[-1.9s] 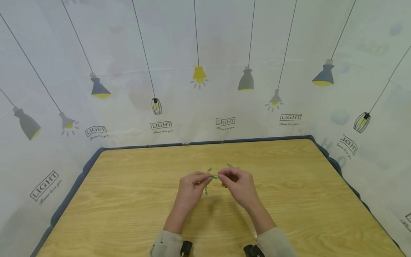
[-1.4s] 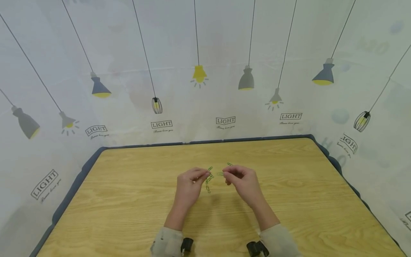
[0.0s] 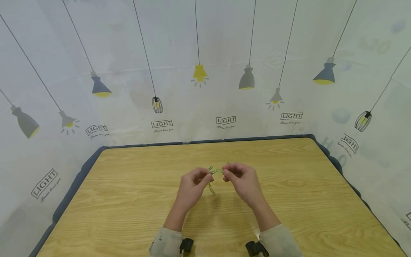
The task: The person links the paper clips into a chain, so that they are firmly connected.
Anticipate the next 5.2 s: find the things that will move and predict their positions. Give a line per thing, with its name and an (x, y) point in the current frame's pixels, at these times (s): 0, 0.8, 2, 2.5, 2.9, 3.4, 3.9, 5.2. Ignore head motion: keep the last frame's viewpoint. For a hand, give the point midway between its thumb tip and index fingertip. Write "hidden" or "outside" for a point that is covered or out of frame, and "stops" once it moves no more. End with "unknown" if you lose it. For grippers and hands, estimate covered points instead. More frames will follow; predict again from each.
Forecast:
green paper clip chain: (211, 184) (202, 192) (201, 193) (200, 193) (200, 193) (199, 190) stops
green paper clip: hidden hidden (209, 179) (209, 179) (211, 179) (219, 164) (212, 167) (214, 170)
left hand: (213, 172) (210, 172) (205, 170) (205, 170) (205, 170) (203, 167) (207, 167) (207, 168)
right hand: (223, 169) (218, 170) (210, 175) (211, 176) (211, 176) (220, 162) (214, 165) (217, 168)

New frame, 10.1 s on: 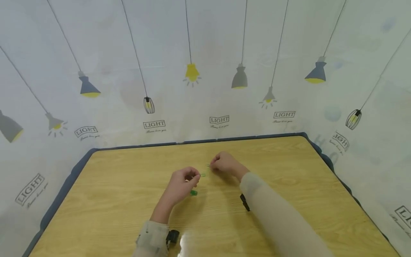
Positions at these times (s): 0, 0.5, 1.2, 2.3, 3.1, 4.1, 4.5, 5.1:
green paper clip chain: (193, 192) (193, 191) (194, 191) (195, 192) (207, 176) (210, 174) stops
green paper clip: (208, 166) (208, 161) (207, 172) (212, 171) (211, 173) hidden hidden hidden
left hand: (201, 173) (202, 169) (204, 172) (205, 173) (212, 174) stops
right hand: (211, 163) (211, 160) (211, 169) (216, 169) (215, 170) (230, 161) (231, 166) (232, 167)

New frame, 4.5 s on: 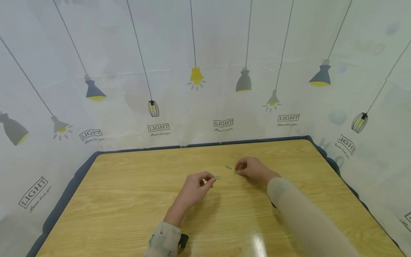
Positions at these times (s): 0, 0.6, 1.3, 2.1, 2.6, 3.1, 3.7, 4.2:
green paper clip chain: (216, 178) (216, 179) (217, 178) (217, 177) (216, 177) (216, 178) (215, 177) (210, 196)
green paper clip: (236, 172) (235, 172) (235, 161) (220, 170) (219, 174) stops
right hand: (235, 169) (237, 170) (235, 159) (222, 168) (221, 171) stops

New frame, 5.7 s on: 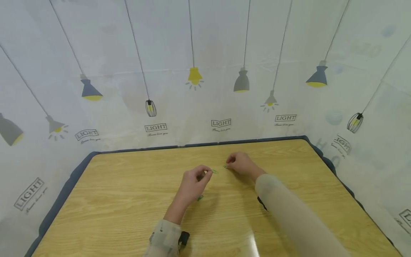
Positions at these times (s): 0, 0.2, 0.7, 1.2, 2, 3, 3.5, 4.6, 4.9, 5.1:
green paper clip chain: (200, 196) (201, 197) (201, 197) (200, 197) (199, 196) (200, 195) (199, 195) (199, 189) (202, 181) (208, 175)
green paper clip: (225, 166) (226, 167) (225, 168) (226, 168) (226, 161) (218, 156) (214, 169) (226, 167) (235, 167) (239, 169)
right hand: (226, 163) (225, 163) (225, 166) (225, 166) (226, 161) (219, 153) (217, 165) (228, 165) (237, 166) (240, 167)

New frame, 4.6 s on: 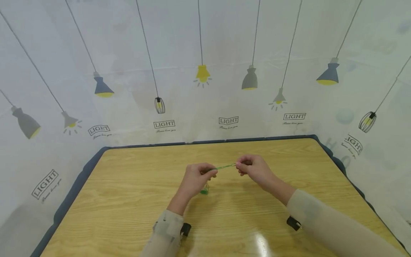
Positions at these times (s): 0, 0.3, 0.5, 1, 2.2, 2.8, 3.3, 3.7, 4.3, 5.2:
green paper clip chain: (206, 186) (209, 177) (215, 172) (225, 168) (227, 168) (228, 178) (225, 179) (224, 180) (224, 184) (223, 185)
green paper clip: (233, 165) (242, 165) (246, 167) (255, 164) (262, 166) (257, 166) (250, 163) (239, 165) (231, 163) (230, 164)
left hand: (218, 168) (217, 169) (216, 169) (211, 169) (194, 166) (199, 166) (205, 162) (213, 162) (221, 162) (226, 165)
right hand: (235, 162) (243, 163) (246, 164) (257, 162) (263, 164) (256, 164) (250, 162) (243, 161) (233, 160) (232, 162)

